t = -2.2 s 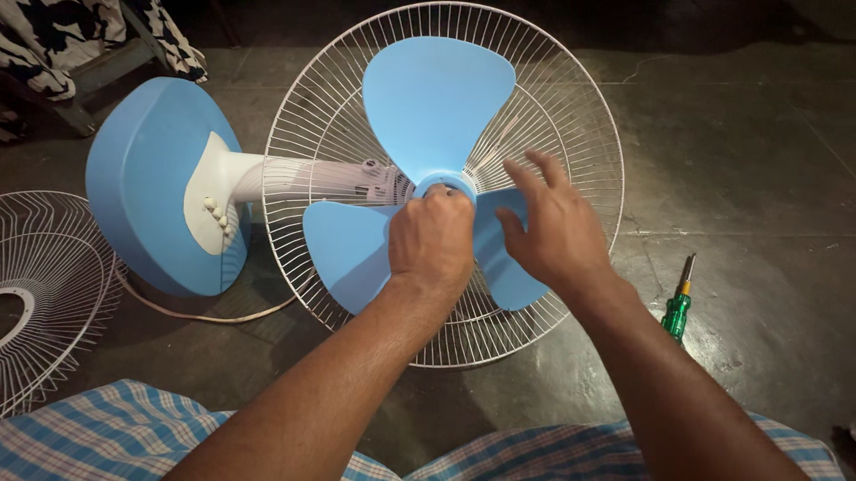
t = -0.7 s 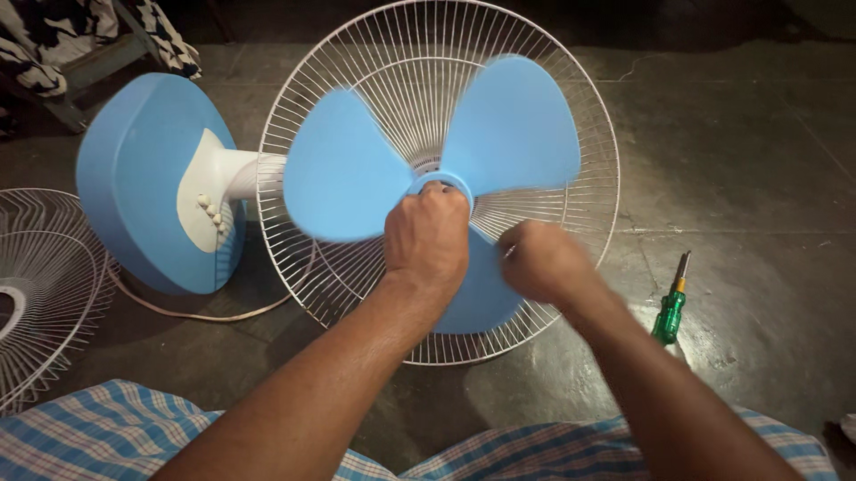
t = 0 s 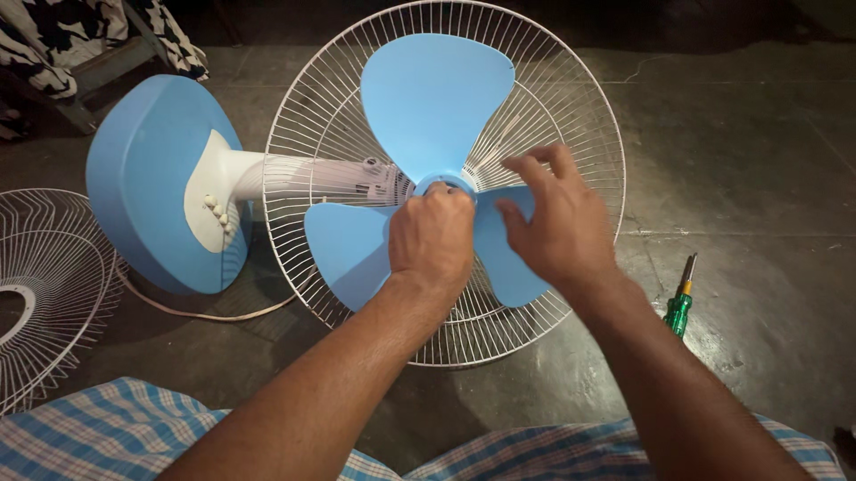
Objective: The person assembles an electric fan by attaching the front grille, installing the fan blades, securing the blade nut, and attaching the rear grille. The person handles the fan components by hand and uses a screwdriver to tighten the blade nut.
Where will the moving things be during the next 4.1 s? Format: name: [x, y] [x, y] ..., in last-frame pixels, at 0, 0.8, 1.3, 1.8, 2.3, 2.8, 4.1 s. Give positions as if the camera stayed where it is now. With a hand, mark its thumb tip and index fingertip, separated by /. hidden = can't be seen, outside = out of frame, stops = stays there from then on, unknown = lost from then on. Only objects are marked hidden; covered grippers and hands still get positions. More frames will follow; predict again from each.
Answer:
right hand: [502, 211]/[508, 176] [433, 281]/[438, 265] [499, 215]/[512, 179] [535, 227]/[523, 215] [434, 284]/[442, 267] [503, 211]/[503, 166] [494, 211]/[501, 176]

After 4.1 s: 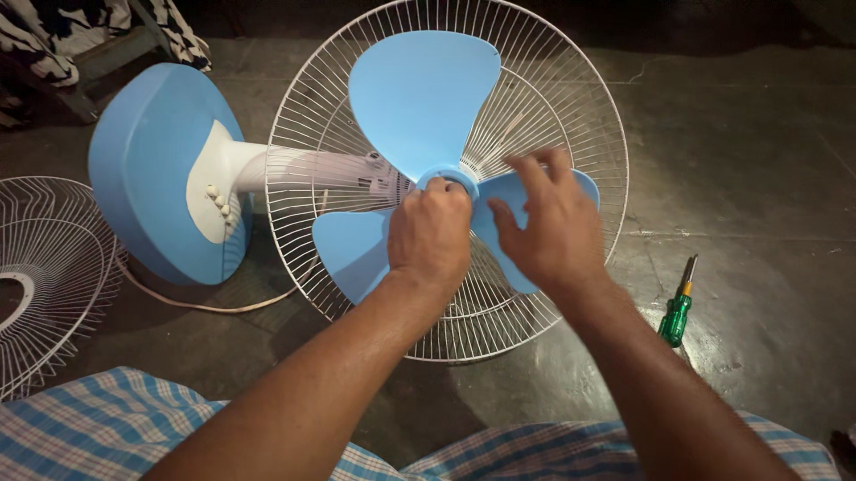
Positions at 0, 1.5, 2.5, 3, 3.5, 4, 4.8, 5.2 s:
left hand: [448, 207]/[451, 203] [448, 213]/[450, 201] [448, 213]/[450, 201] [450, 214]/[451, 201] [446, 212]/[450, 193] [442, 206]/[437, 178] [452, 200]/[434, 184] [448, 203]/[433, 184]
right hand: [497, 206]/[505, 171] [489, 213]/[499, 184] [503, 251]/[495, 239] [450, 269]/[458, 262] [508, 193]/[516, 145] [523, 180]/[515, 159] [516, 246]/[505, 234] [482, 272]/[482, 259]

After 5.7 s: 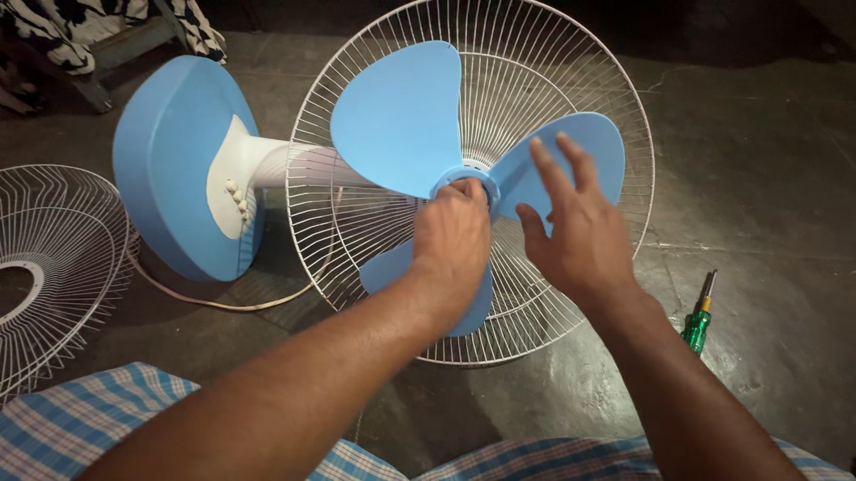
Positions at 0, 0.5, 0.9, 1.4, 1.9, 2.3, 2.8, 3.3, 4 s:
left hand: [469, 213]/[451, 182] [456, 235]/[454, 200] [461, 242]/[451, 192] [468, 217]/[448, 197] [469, 220]/[447, 199] [468, 221]/[446, 203] [485, 210]/[450, 200] [358, 235]/[288, 168] [313, 226]/[141, 160]
right hand: [520, 214]/[536, 154] [506, 221]/[521, 140] [523, 202]/[510, 168] [525, 212]/[518, 178] [534, 219]/[522, 207] [512, 231]/[520, 210] [501, 245]/[519, 214] [614, 177]/[690, 131] [615, 251]/[642, 216]

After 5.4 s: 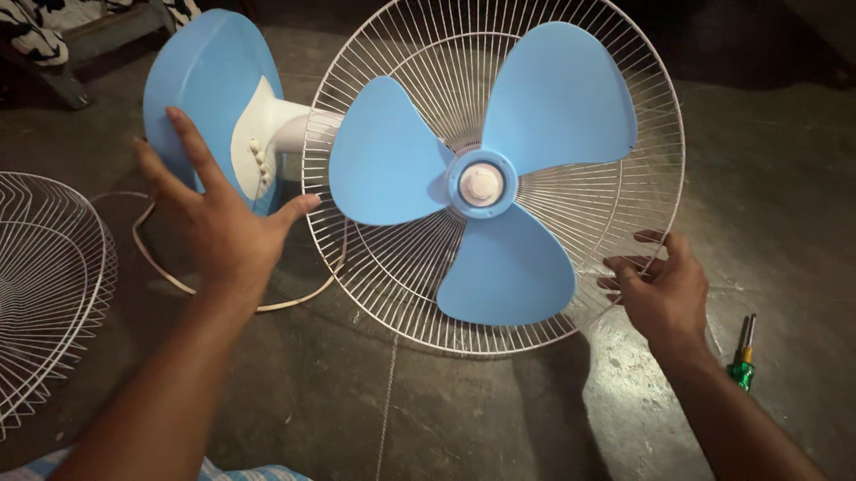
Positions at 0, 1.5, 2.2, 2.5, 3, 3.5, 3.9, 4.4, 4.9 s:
white wire front grille: [33, 294] outside outside outside [4, 296] outside outside [46, 238] [109, 210]
left hand: [314, 210]/[167, 115] [136, 330]/[124, 329] [156, 275]/[158, 287] outside outside outside outside outside outside
right hand: [617, 264]/[638, 238] [290, 423]/[311, 343] [191, 371]/[161, 316] [155, 394]/[144, 364] [166, 368]/[159, 350] [20, 334]/[58, 292] [216, 231]/[190, 258] [304, 243]/[281, 255] [398, 248]/[366, 261]

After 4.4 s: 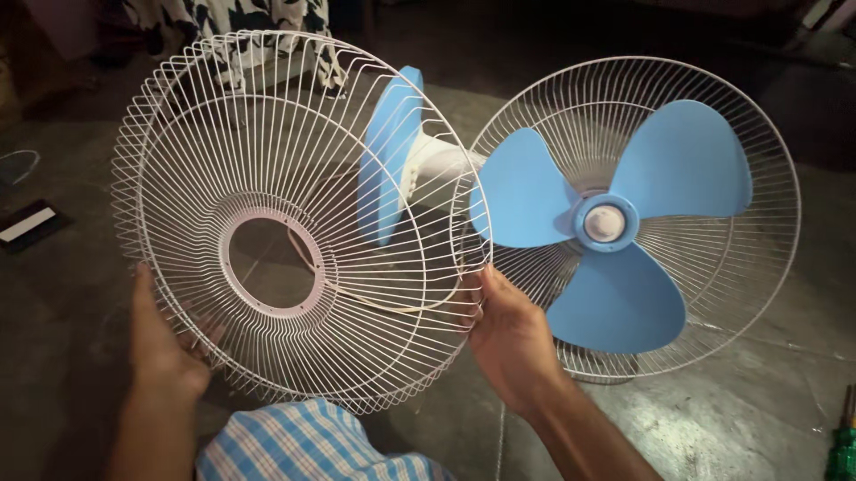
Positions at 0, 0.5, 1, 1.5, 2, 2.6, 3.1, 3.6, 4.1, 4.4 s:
white wire front grille: [292, 238] [347, 222] [485, 261] [555, 267] [598, 275] [660, 248] [647, 236] stops
left hand: [137, 267]/[174, 280] [169, 228]/[190, 243] [317, 215]/[324, 235] [404, 244]/[414, 274] [457, 273]/[439, 297] [538, 279]/[495, 279] [563, 283]/[494, 262] [558, 275]/[484, 255] [561, 266]/[513, 252] [562, 271]/[515, 258]
right hand: [488, 266]/[467, 274] [562, 280]/[528, 288] [681, 348]/[624, 344] [739, 335]/[685, 329] [782, 320]/[735, 316] [843, 287]/[814, 284] [813, 261]/[817, 254] [822, 269]/[834, 241] [810, 274]/[835, 248] [810, 277]/[833, 246]

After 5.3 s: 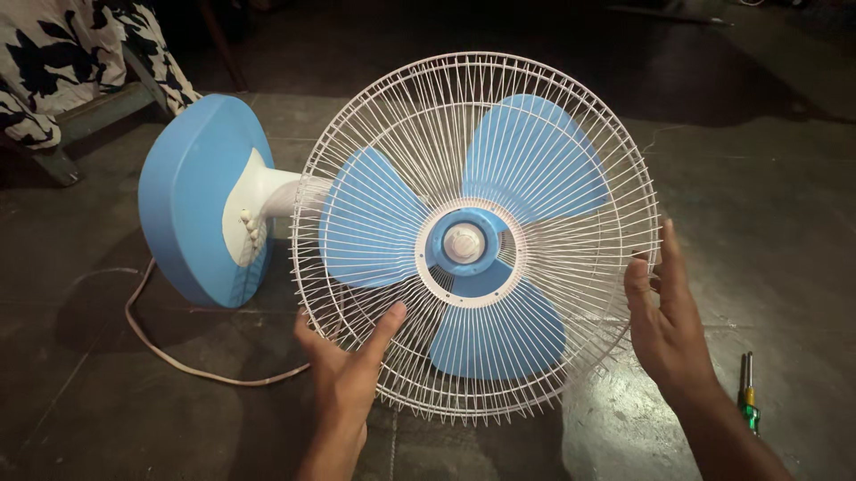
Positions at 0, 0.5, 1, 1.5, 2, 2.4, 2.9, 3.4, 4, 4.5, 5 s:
white wire front grille: [472, 247] [472, 250] [470, 249] [472, 247] [480, 255] [486, 256] [482, 250] [485, 261] [480, 252] [487, 251] [489, 251]
left hand: [400, 313]/[326, 296] [382, 309]/[331, 316] [375, 305]/[320, 307] [373, 305]/[332, 305] [391, 326]/[344, 317] [400, 335]/[339, 318] [412, 322]/[311, 316] [401, 325]/[332, 324] [407, 323]/[319, 314] [408, 329]/[329, 317] [415, 321]/[324, 316]
right hand: [633, 264]/[667, 218] [651, 265]/[669, 243] [650, 262]/[647, 241] [637, 262]/[641, 241] [639, 246]/[642, 230] [646, 243]/[652, 221] [627, 243]/[657, 213] [638, 241]/[648, 214] [634, 238]/[661, 208] [654, 237]/[657, 206] [632, 241]/[669, 211]

